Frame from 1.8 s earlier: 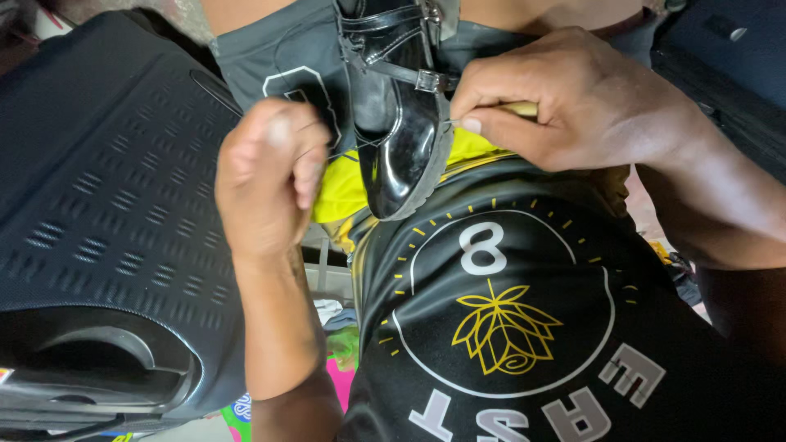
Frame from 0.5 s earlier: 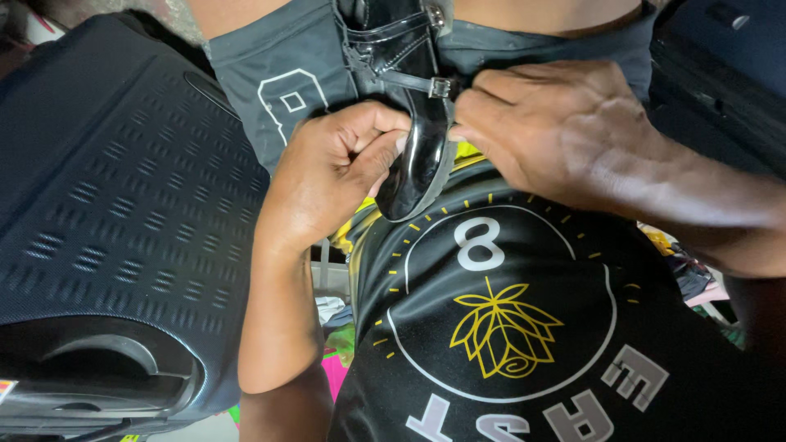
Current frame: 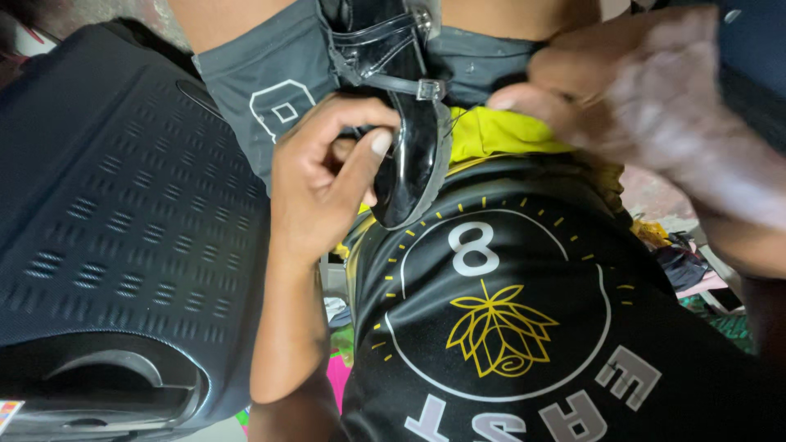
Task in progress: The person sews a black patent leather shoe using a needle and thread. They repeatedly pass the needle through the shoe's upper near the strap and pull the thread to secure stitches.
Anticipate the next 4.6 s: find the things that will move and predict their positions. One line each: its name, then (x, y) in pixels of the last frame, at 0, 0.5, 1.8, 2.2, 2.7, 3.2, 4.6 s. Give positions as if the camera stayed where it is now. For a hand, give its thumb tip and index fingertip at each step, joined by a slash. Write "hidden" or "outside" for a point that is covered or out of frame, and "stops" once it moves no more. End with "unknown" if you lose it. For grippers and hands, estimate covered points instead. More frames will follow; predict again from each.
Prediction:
black patent leather shoe: (400, 98) (377, 63) (373, 67) (377, 56) (375, 50) (376, 37) (400, 95)
wooden-handled stitching needle (awl): hidden hidden (524, 115) (494, 118) hidden hidden hidden
thin black thread: (459, 115) hidden (452, 152) (427, 139) (447, 145) (460, 146) (470, 126)
left hand: (384, 138)/(390, 125) (459, 125)/(459, 105) (442, 171)/(467, 60) (446, 165)/(456, 44) (442, 174)/(445, 46) (439, 163)/(430, 38) (382, 126)/(367, 131)
right hand: (499, 95)/(604, 51) (485, 124)/(568, 113) (474, 149)/(487, 144) (430, 141)/(449, 128) (592, 64)/(593, 30) (485, 133)/(468, 94) (541, 87)/(547, 87)

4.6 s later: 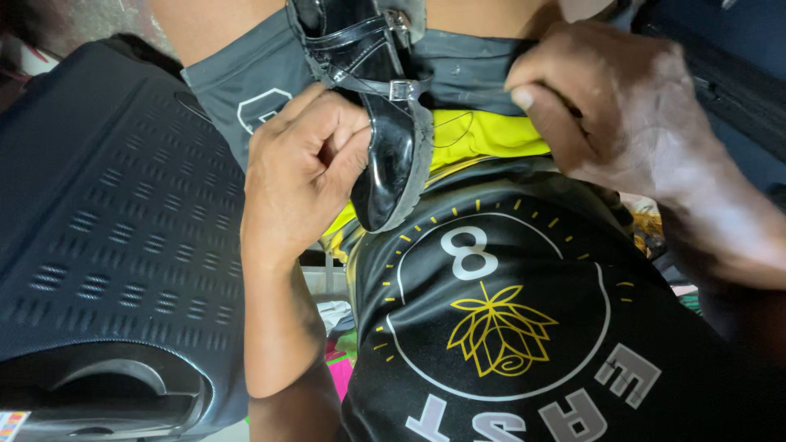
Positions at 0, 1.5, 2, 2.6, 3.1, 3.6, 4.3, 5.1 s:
wooden-handled stitching needle (awl): hidden (473, 115) (464, 75) (464, 12) (472, 88) (487, 63) (488, 54) (565, 42)
thin black thread: (457, 129) hidden (236, 101) (303, 119) (357, 133) (356, 134) (408, 53) (406, 94)
left hand: (368, 132)/(352, 137) (384, 135)/(374, 126) (385, 137)/(359, 148) (386, 133)/(348, 150) (386, 126)/(348, 150) (387, 125)/(347, 151) (382, 124)/(347, 151) (386, 127)/(378, 119)
right hand: (527, 87)/(533, 87) (442, 121)/(441, 95) (410, 93)/(440, 75) (439, 56)/(453, 76) (427, 122)/(448, 107) (440, 95)/(457, 97) (456, 91)/(464, 88) (528, 59)/(520, 68)

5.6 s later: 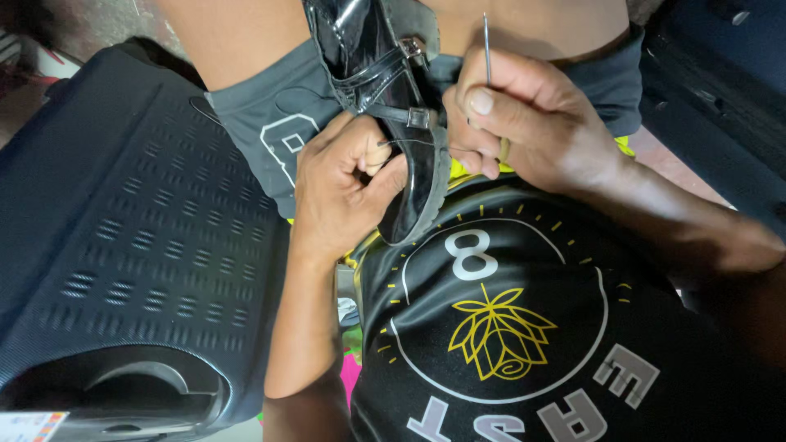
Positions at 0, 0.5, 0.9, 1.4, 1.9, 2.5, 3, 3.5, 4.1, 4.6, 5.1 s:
black patent leather shoe: (395, 117) (393, 114) (395, 111) (391, 106) (399, 94) (387, 84) (381, 98) (369, 110) (371, 106) (363, 105) (387, 111)
wooden-handled stitching needle (awl): (490, 83) (483, 79) (498, 67) (494, 72) (472, 37) outside (572, 40) (526, 83) (473, 132) (609, 13) (491, 96)
thin black thread: (415, 142) (445, 140) (451, 128) (453, 139) (458, 114) hidden hidden hidden (424, 155) hidden hidden
left hand: (409, 155)/(368, 167) (393, 146)/(358, 187) (377, 151)/(381, 149) (416, 157)/(400, 158) (422, 155)/(413, 147) (410, 149)/(402, 157) (402, 150)/(391, 156) (380, 173)/(379, 163) (392, 161)/(386, 153) (371, 172)/(367, 166) (399, 169)/(387, 173)
right hand: (478, 97)/(486, 127) (463, 97)/(480, 129) (484, 78)/(493, 116) (477, 88)/(492, 121) (436, 52)/(460, 77) outside/(491, 27) (583, 5)/(559, 26) (533, 127)/(516, 117) (445, 160)/(453, 153) (559, 70)/(560, 65) (425, 109)/(456, 88)

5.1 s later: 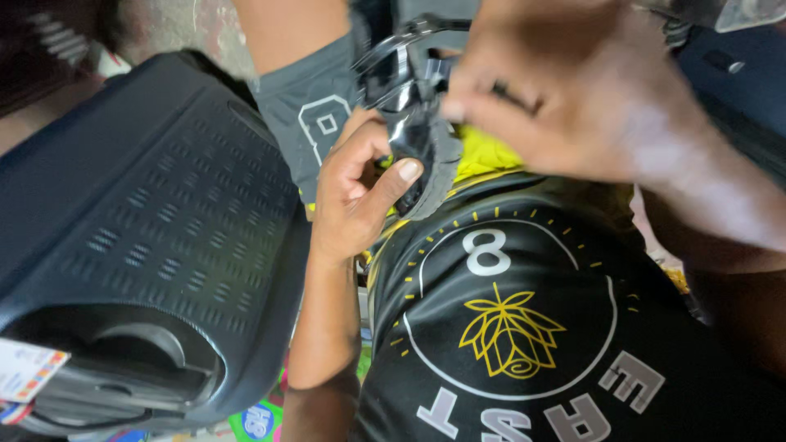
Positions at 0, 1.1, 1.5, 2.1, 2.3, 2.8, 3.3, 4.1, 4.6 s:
black patent leather shoe: (408, 110) (402, 107) (405, 108) (414, 104) (417, 104) (416, 109) (427, 113) (418, 113) (411, 114)
wooden-handled stitching needle (awl): (504, 93) (447, 145) (449, 141) (479, 136) (479, 135) (457, 144) (528, 119) (533, 112) (453, 138)
thin black thread: hidden (495, 27) (495, 27) (495, 27) (495, 27) (495, 27) (443, 84) (361, 174) (505, 50)
left hand: (417, 166)/(405, 170) (408, 157)/(408, 149) (414, 155)/(412, 147) (430, 160)/(419, 137) (429, 166)/(419, 145) (435, 167)/(421, 144) (275, 149)/(291, 161) (303, 145)/(333, 150) (397, 146)/(409, 137)
right hand: (440, 105)/(470, 85) (503, 146)/(459, 132) (507, 142)/(463, 130) (489, 129)/(463, 126) (499, 129)/(478, 126) (472, 139)/(484, 137) (494, 132)/(494, 127) (486, 126)/(479, 120) (463, 146)/(475, 129)

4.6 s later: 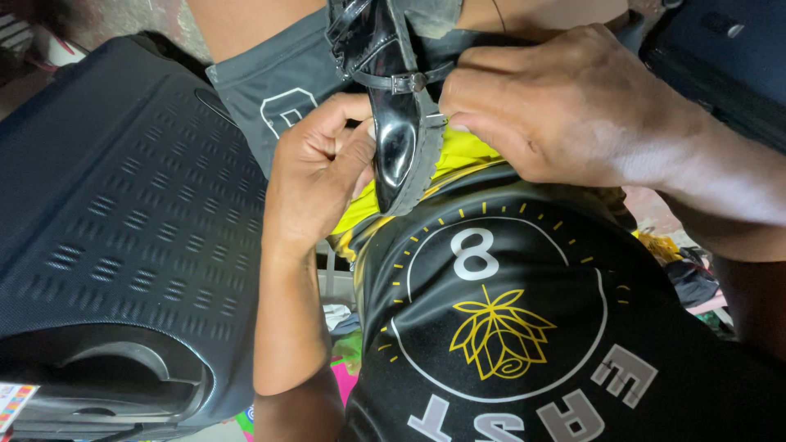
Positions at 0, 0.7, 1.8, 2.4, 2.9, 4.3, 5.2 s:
black patent leather shoe: (395, 92) (399, 89) (367, 31) (390, 75) (395, 88) (390, 93) (394, 97)
wooden-handled stitching needle (awl): (442, 118) (440, 111) hidden (454, 87) (518, 86) (530, 72) (541, 64)
thin black thread: (500, 18) (480, 13) (474, 5) outside (377, 36) (375, 73) (424, 70)
left hand: (381, 128)/(394, 117) (394, 129)/(402, 121) (452, 98)/(446, 79) (365, 105)/(355, 70) (353, 94)/(346, 31) (346, 98)/(339, 62) (397, 101)/(401, 51)
right hand: (453, 126)/(466, 108) (446, 127)/(484, 113) (487, 110)/(552, 94) (436, 116)/(434, 91) (469, 114)/(454, 83) (494, 102)/(499, 120) (507, 93)/(506, 109)

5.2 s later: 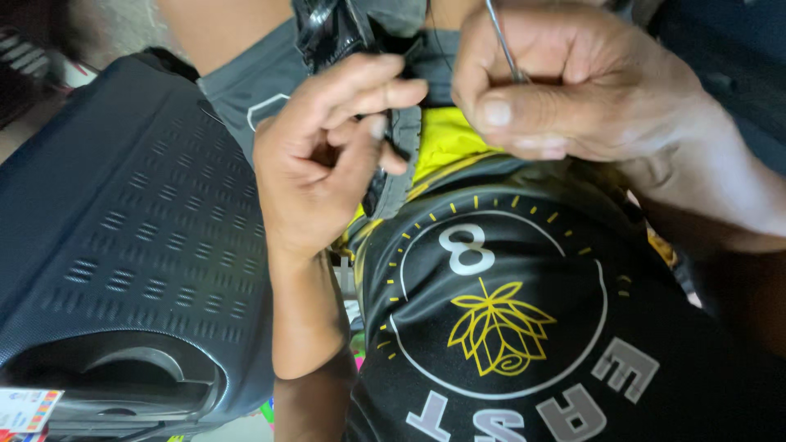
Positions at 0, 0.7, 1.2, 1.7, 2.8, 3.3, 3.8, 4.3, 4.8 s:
black patent leather shoe: (375, 110) (397, 93) (399, 93) (376, 88) (398, 87) stops
wooden-handled stitching needle (awl): (517, 74) hidden hidden (492, 94) (491, 93) (488, 105) (482, 97) (479, 94) (485, 91)
thin black thread: (388, 93) (442, 153) (447, 145) (430, 87) (383, 136) (383, 127) (382, 119) (351, 144) (202, 108)
left hand: (379, 114)/(377, 65) (446, 164)/(397, 22) (447, 158)/(396, 15) (355, 125)/(343, 96) (342, 152)/(306, 176) (327, 116)/(308, 97) (389, 122)/(364, 135) (246, 141)/(245, 156) (315, 116)/(314, 100)
right hand: (482, 107)/(485, 121) (467, 87)/(470, 57) (471, 116)/(444, 72) (448, 146)/(430, 61) (435, 157)/(431, 65) (430, 156)/(429, 63) (430, 157)/(424, 66) (428, 153)/(424, 61) (430, 149)/(429, 57)

